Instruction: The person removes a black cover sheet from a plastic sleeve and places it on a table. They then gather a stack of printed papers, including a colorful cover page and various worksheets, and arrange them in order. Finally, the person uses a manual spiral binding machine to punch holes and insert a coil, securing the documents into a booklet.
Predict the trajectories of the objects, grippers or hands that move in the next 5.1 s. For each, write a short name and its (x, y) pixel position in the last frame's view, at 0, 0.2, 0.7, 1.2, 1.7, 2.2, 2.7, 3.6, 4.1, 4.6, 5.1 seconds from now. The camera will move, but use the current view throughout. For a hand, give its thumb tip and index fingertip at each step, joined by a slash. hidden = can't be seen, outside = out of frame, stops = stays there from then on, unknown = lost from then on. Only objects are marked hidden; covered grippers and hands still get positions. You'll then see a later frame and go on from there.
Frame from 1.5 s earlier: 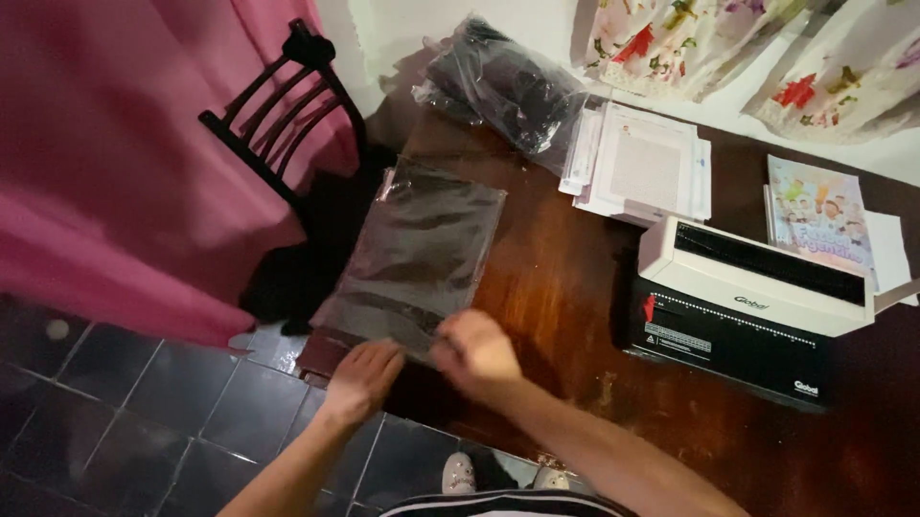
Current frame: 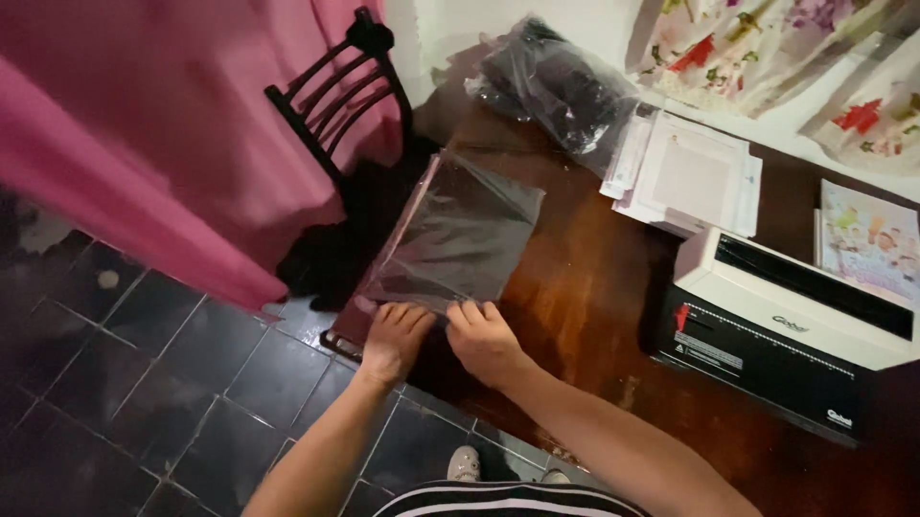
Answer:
clear plastic sleeve of covers: (457, 241) (457, 244) (443, 255) (452, 255) (451, 255) (442, 251) (446, 253) (443, 254) (444, 252) (446, 247) (453, 255)
black cover sheet: hidden (451, 263) (397, 350) (574, 371) (564, 350) stops
left hand: (424, 336)/(432, 316) (380, 311)/(388, 293) (318, 329)/(299, 316) (385, 285)/(362, 285) (390, 256)/(394, 264) (369, 320)/(368, 329) (362, 305)/(368, 308) (398, 309)/(396, 316) (460, 340)/(477, 320) (424, 331)/(431, 317) (373, 303)/(372, 303)
right hand: (455, 337)/(459, 326) (460, 343)/(464, 337) (482, 364)/(480, 361) (649, 306)/(657, 298) (457, 336)/(461, 274) (455, 261)/(452, 254) (465, 238)/(457, 228) (446, 267)/(445, 261) (451, 273)/(449, 266) (460, 270)/(461, 274) (453, 282)/(460, 274)

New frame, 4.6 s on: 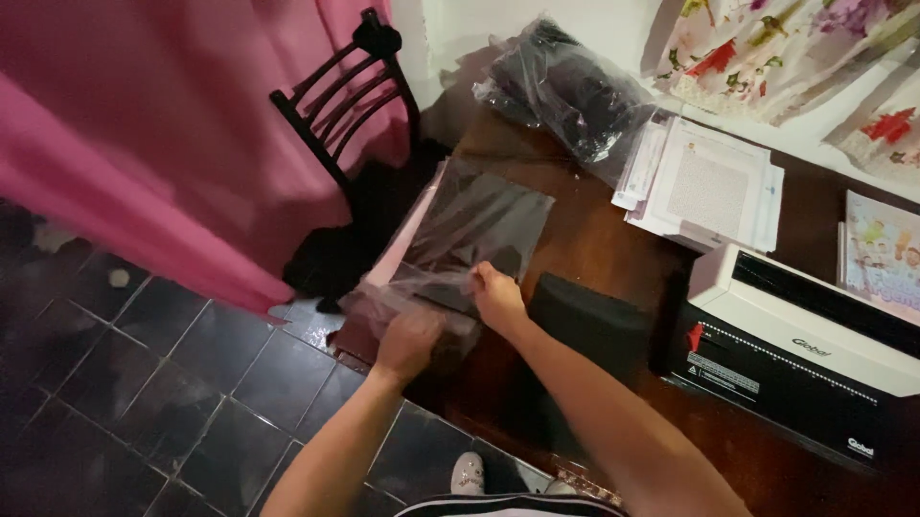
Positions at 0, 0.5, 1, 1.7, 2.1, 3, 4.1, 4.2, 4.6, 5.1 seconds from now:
black cover sheet: (578, 362) (578, 362) (578, 362) (578, 362) (578, 362) (578, 362) (595, 405) (599, 411) (603, 469) outside
translucent cover sheet: hidden hidden hidden hidden hidden (426, 317) (861, 445) (914, 497) outside outside
left hand: (434, 336)/(443, 322) (385, 305)/(384, 305) (392, 324)/(390, 319) (386, 315)/(384, 305) (396, 317)/(395, 310) (449, 372)/(451, 352) (548, 470)/(535, 379) (526, 491)/(543, 407) (475, 472)/(482, 456) outside
right hand: (473, 275)/(474, 280) (466, 287)/(473, 279) (437, 311)/(440, 281) (447, 352)/(432, 336) (465, 341)/(468, 339) (480, 344)/(482, 341) outside outside outside outside

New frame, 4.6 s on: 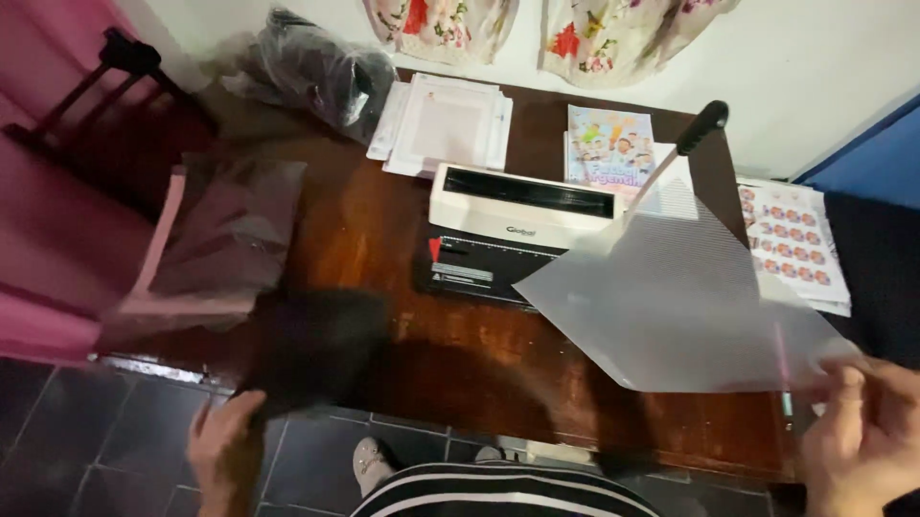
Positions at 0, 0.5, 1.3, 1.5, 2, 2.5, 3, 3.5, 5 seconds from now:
black cover sheet: (316, 352) (492, 278) (531, 342) (533, 359) (551, 349) (555, 339) (560, 334) (569, 330) (528, 328)
translucent cover sheet: (676, 294) (651, 254) (546, 360) (537, 363) (552, 349) (557, 340) (562, 334) (571, 330) (531, 328)
left hand: (257, 410)/(263, 394) (468, 309)/(473, 325) (474, 347)/(469, 325) (470, 347)/(466, 334) (479, 336)/(475, 306) (475, 324)/(473, 297) (479, 322)/(478, 291) (484, 318)/(483, 289) (462, 326)/(459, 302)
right hand: (848, 383)/(857, 379) (797, 323)/(806, 328) (609, 386)/(612, 379) (594, 388)/(595, 379) (610, 381)/(612, 373) (629, 374)/(634, 360) (636, 372)/(641, 358) (644, 368)/(649, 352) (612, 359)/(614, 343)

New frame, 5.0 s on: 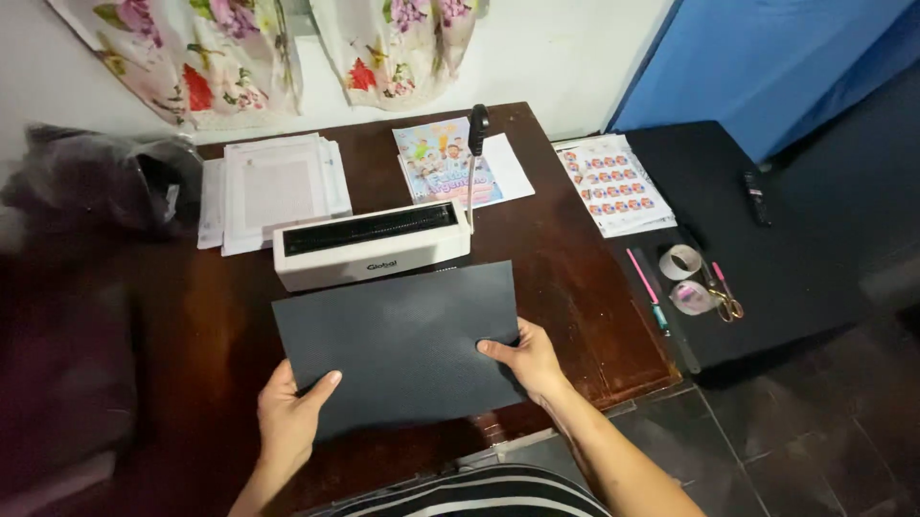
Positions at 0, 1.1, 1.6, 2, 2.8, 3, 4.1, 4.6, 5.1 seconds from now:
black cover sheet: (402, 349) (418, 363) (410, 345) (412, 343) (427, 336) (426, 335) (416, 347) (416, 337) (410, 326)
translucent cover sheet: (402, 349) (417, 360) (410, 345) (412, 343) (427, 336) (426, 335) (416, 344) (416, 337) (410, 326)
left hand: (337, 375)/(327, 353) (349, 382)/(346, 374) (341, 375)/(335, 354) (335, 373)/(328, 346) (341, 369)/(333, 345) (340, 367)/(333, 343) (348, 368)/(341, 350) (366, 350)/(335, 328) (358, 336)/(334, 316)
right hand: (481, 345)/(480, 329) (483, 357)/(481, 349) (489, 349)/(485, 335) (499, 344)/(493, 328) (510, 341)/(506, 327) (509, 340)/(505, 326) (492, 344)/(490, 330) (480, 327)/(488, 297) (467, 314)/(477, 287)

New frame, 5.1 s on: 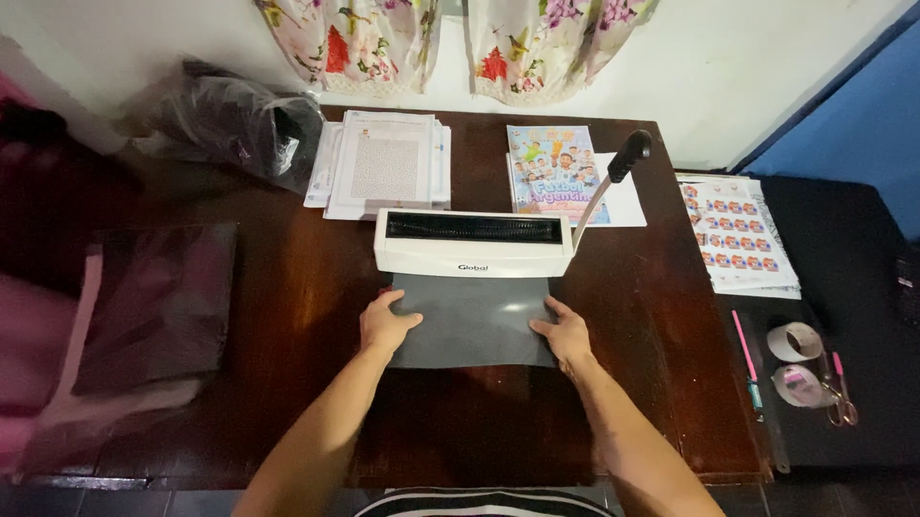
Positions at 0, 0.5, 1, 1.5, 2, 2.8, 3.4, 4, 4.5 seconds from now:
black cover sheet: (471, 320) (469, 326) (469, 323) (463, 321) (469, 326) (464, 318) (461, 321) (473, 332) (625, 363)
translucent cover sheet: (471, 320) (469, 326) (469, 323) (463, 321) (469, 326) (464, 318) (461, 321) (473, 332) (632, 358)
left hand: (420, 319)/(399, 292) (457, 356)/(473, 321) (448, 357)/(474, 322) (443, 353)/(470, 318) (462, 362)/(475, 322) (457, 349)/(471, 315) (442, 357)/(467, 319) (477, 388)/(479, 342) (591, 454)/(615, 380)
right hand: (531, 323)/(546, 297) (530, 329)/(547, 298) (597, 232)/(609, 229) (602, 205)/(608, 213) (628, 284)/(622, 269) (571, 361)/(592, 323) (618, 120)/(621, 118) (531, 445)/(536, 424) (581, 444)/(619, 384)

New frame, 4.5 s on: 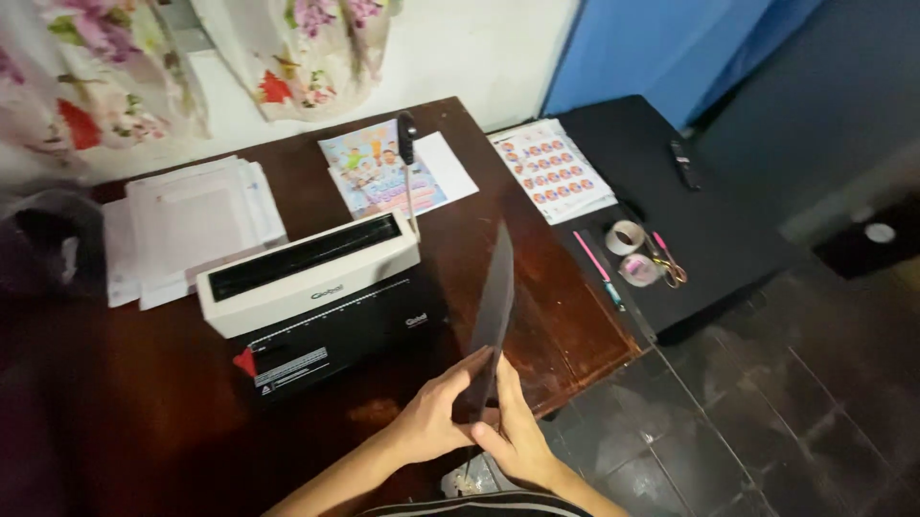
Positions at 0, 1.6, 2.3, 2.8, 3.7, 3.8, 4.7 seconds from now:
black cover sheet: (489, 330) (585, 385) (545, 356) (466, 302) (553, 273) (549, 282) (538, 275)
translucent cover sheet: (493, 323) (588, 385) (549, 356) (459, 296) (447, 312) stops
black and white binding machine: (325, 299) (328, 310) (253, 346) (239, 344) stops
left hand: (488, 428)/(486, 350) (308, 311)/(319, 233) (227, 346)/(242, 261) (491, 322)/(464, 295) (430, 312)/(413, 301) (427, 312)/(408, 301) (152, 264)/(131, 264)
right hand: (474, 424)/(493, 352) (636, 418)/(629, 407) (576, 378)/(572, 366) (485, 345)/(481, 297) (606, 256)/(605, 254) (598, 267)/(598, 262) (456, 330)/(464, 324)

